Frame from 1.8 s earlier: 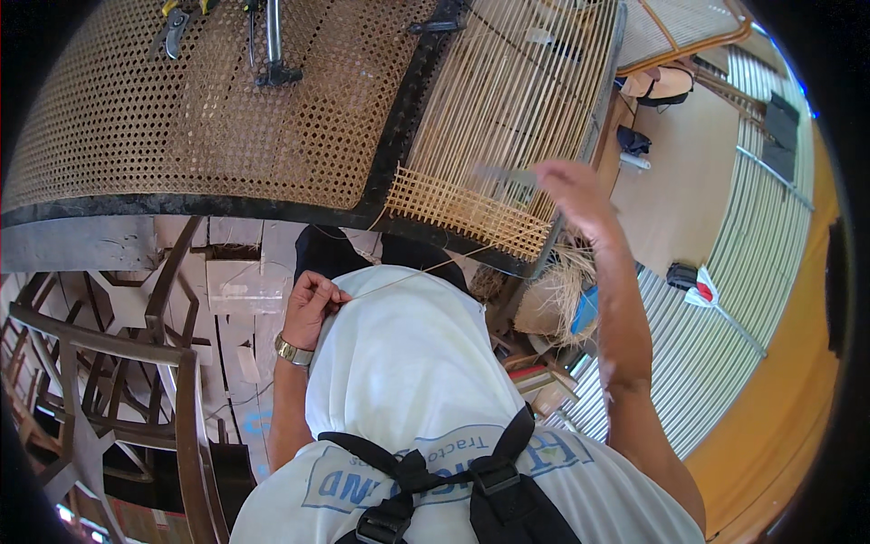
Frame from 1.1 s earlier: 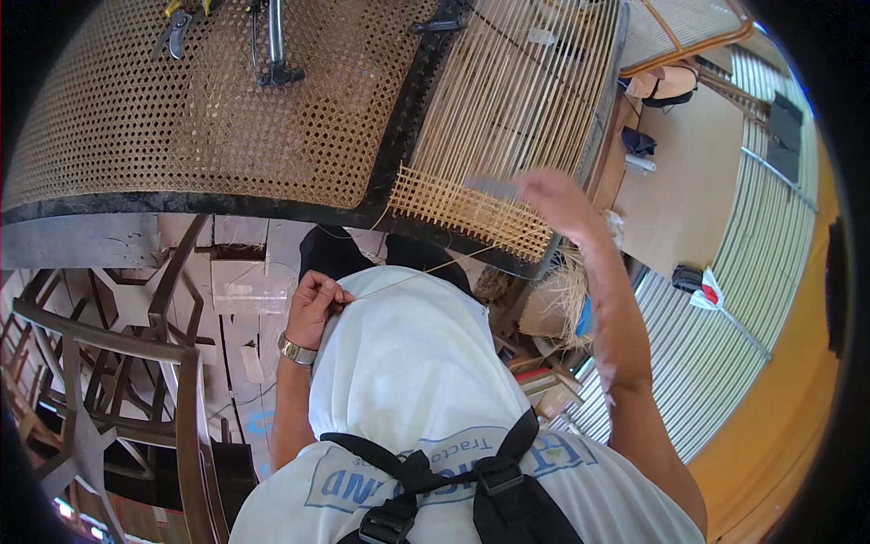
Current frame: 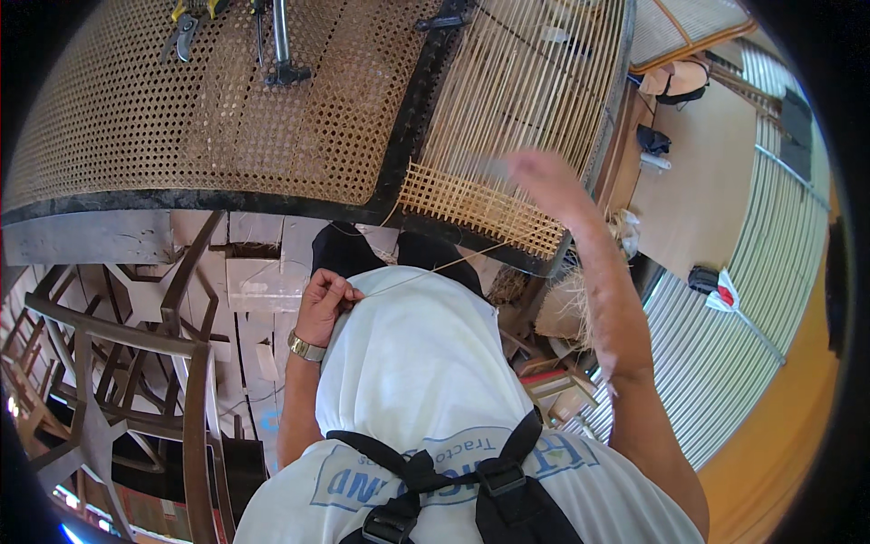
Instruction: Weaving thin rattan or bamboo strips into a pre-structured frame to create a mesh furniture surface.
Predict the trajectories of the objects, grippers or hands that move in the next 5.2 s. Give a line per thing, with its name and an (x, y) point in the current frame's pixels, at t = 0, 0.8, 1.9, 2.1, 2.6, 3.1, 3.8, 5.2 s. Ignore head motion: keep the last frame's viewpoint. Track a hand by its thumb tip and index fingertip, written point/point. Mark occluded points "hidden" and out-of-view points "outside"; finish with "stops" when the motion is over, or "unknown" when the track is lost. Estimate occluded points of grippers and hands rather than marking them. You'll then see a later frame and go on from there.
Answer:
flat metal knife with pale green handle: (500, 167) (491, 145) (476, 170) (523, 137) (504, 179) (505, 156) (538, 135) (568, 150)
thin rattan strip: (432, 271) (433, 270) (433, 268) (433, 269) (433, 267) (433, 267) hidden (381, 207)
right hand: (514, 165)/(505, 163) (509, 155)/(501, 151) (500, 171)/(489, 167) (538, 147)/(529, 140) (528, 182)/(520, 178) (541, 151)/(535, 146) (555, 151)/(550, 148) (585, 168)/(576, 163)

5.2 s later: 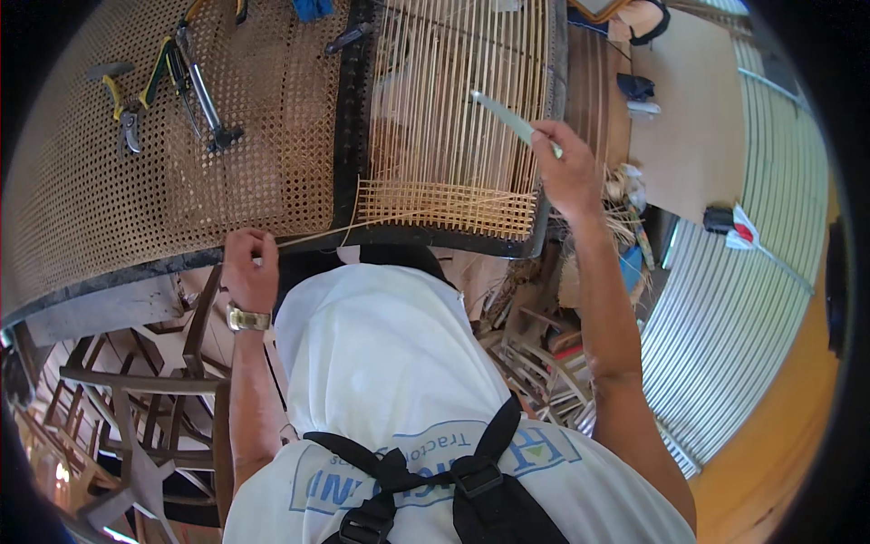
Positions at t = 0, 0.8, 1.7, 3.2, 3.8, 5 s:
flat metal knife with pale green handle: (517, 124) (474, 180) (510, 183) (553, 188) (528, 165) (466, 172)
thin rattan strip: (347, 228) (349, 230) (350, 229) (344, 229) (375, 260) (345, 209)
left hand: (268, 236)/(263, 247) (284, 236)/(277, 243) (284, 235)/(275, 243) (282, 235)/(274, 244) (303, 282)/(293, 284) (270, 222)/(264, 224)
right hand: (537, 138)/(530, 135) (491, 183)/(489, 178) (531, 183)/(528, 179) (581, 183)/(578, 179) (560, 176)/(558, 168) (491, 182)/(493, 188)

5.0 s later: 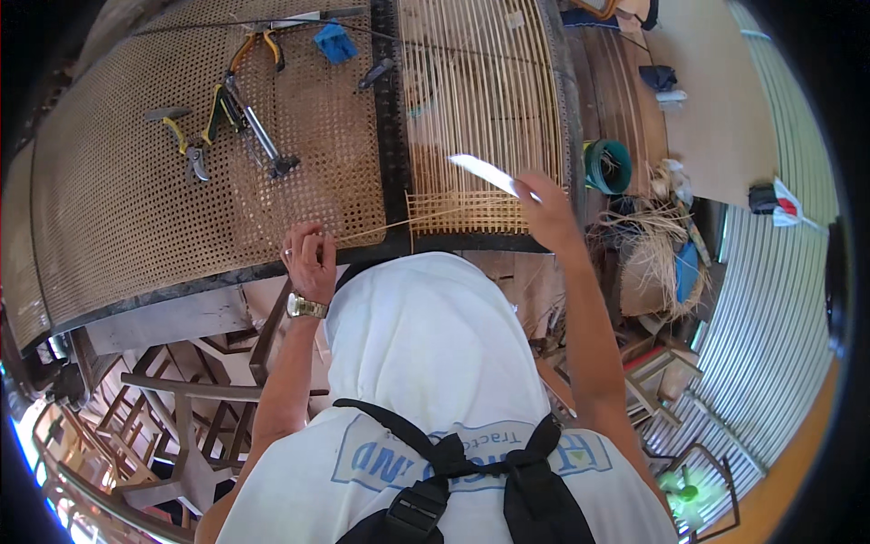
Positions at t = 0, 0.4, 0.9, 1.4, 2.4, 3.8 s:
flat metal knife with pale green handle: (495, 177) (260, 126) (276, 81) stops
thin rattan strip: (394, 224) (369, 241) (635, 213) (602, 190) (559, 170) (540, 163)
left hand: (328, 239)/(322, 240) (307, 252)/(308, 257) (363, 182)/(366, 182) (550, 187)/(546, 186) (540, 164)/(538, 171) (533, 161)/(527, 164)
right hand: (519, 184)/(522, 189) (331, 151)/(343, 138) (716, 223)/(715, 210) (636, 166)/(634, 159) (583, 179)/(581, 183) (558, 172)/(556, 171)

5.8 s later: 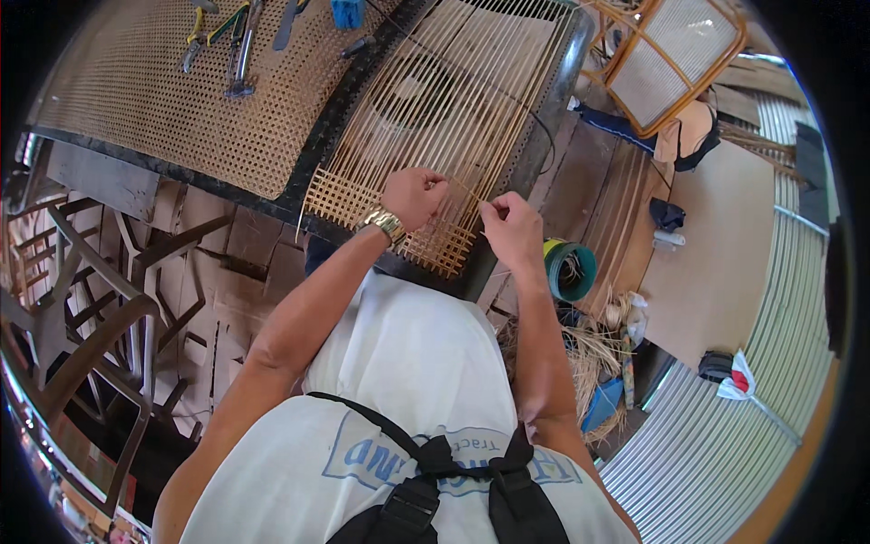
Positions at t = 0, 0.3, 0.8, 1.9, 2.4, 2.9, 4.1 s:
thin rattan strip: (466, 189) (471, 198) (470, 195) (454, 228) (416, 217) (268, 157) (458, 195)
left hand: (450, 185)/(445, 189) (443, 182)/(446, 192) (439, 182)/(441, 191) (422, 218)/(409, 209) (344, 195)/(332, 190) (260, 146)/(249, 143) (437, 196)/(432, 194)
right hand: (489, 205)/(493, 208) (489, 213)/(493, 218) (493, 212)/(496, 216) (497, 244)/(496, 238) (499, 252)/(496, 244) (275, 170)/(289, 156) (469, 206)/(472, 211)

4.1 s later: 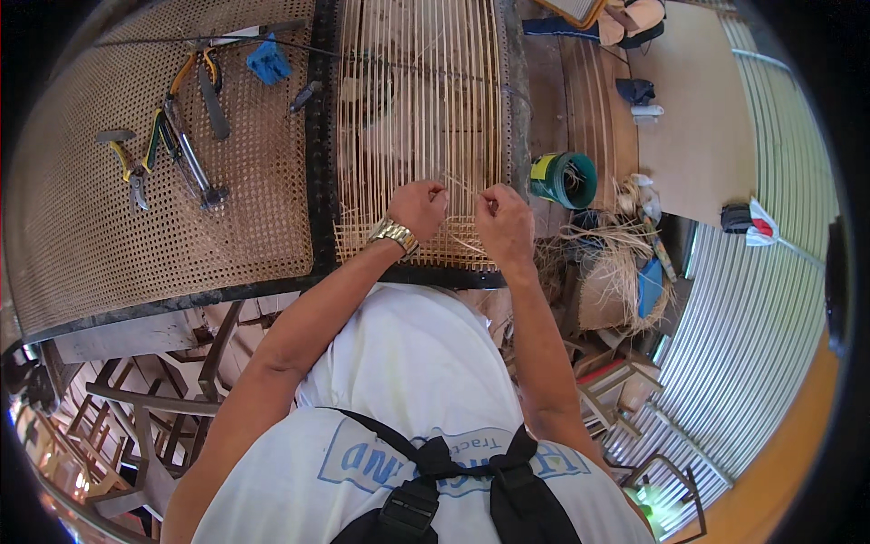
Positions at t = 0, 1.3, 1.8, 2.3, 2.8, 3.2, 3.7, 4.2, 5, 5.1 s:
thin rattan strip: (465, 188) (450, 193) (445, 191) (441, 186) stops
left hand: (445, 194)/(438, 191) (429, 191)/(428, 193) (426, 191)/(419, 192) (414, 187)/(410, 188) (418, 185)/(417, 191) (420, 186)/(416, 190) (412, 184)/(409, 185) (406, 183)/(413, 195) (400, 179)/(394, 176) (402, 181)/(397, 178)
right hand: (483, 198)/(486, 199) (465, 207)/(471, 208) (465, 201)/(471, 202) (464, 197)/(469, 197) (460, 193)/(464, 194) (465, 196)/(472, 199) (463, 192)/(467, 193) stops

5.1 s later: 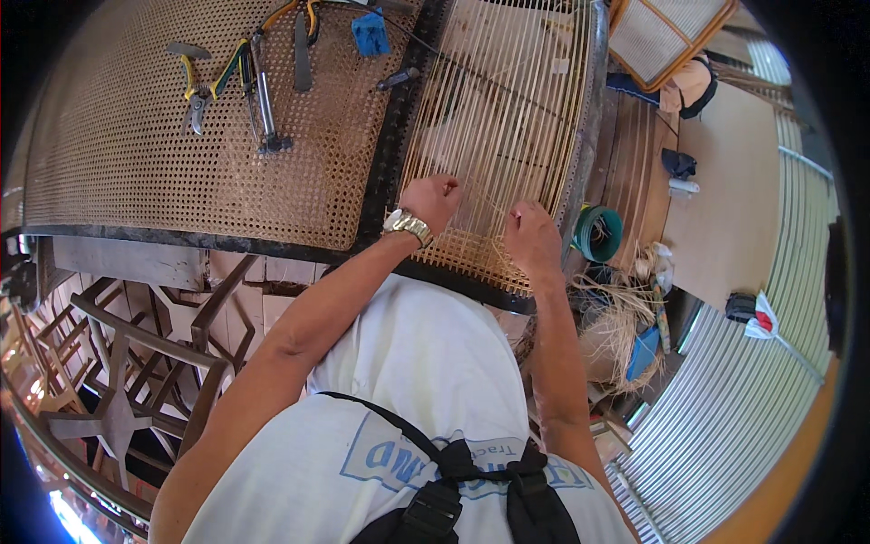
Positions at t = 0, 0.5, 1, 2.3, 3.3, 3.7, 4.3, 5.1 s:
thin rattan strip: (489, 203) (489, 201) (487, 202) (481, 197) (461, 216) (458, 221) (377, 192) (447, 193)
left hand: (459, 188)/(453, 185) (457, 183)/(453, 191) (452, 180)/(443, 177) (443, 181)/(445, 179) (412, 208)/(407, 206) (413, 215)/(405, 222) (354, 187)/(352, 183) (437, 204)/(429, 200)
right hand: (514, 214)/(517, 215) (514, 214)/(517, 216) (507, 213)/(512, 210) (506, 210)/(509, 210) (498, 237)/(510, 233) (502, 240)/(503, 237) (403, 202)/(404, 199) (459, 207)/(465, 209)

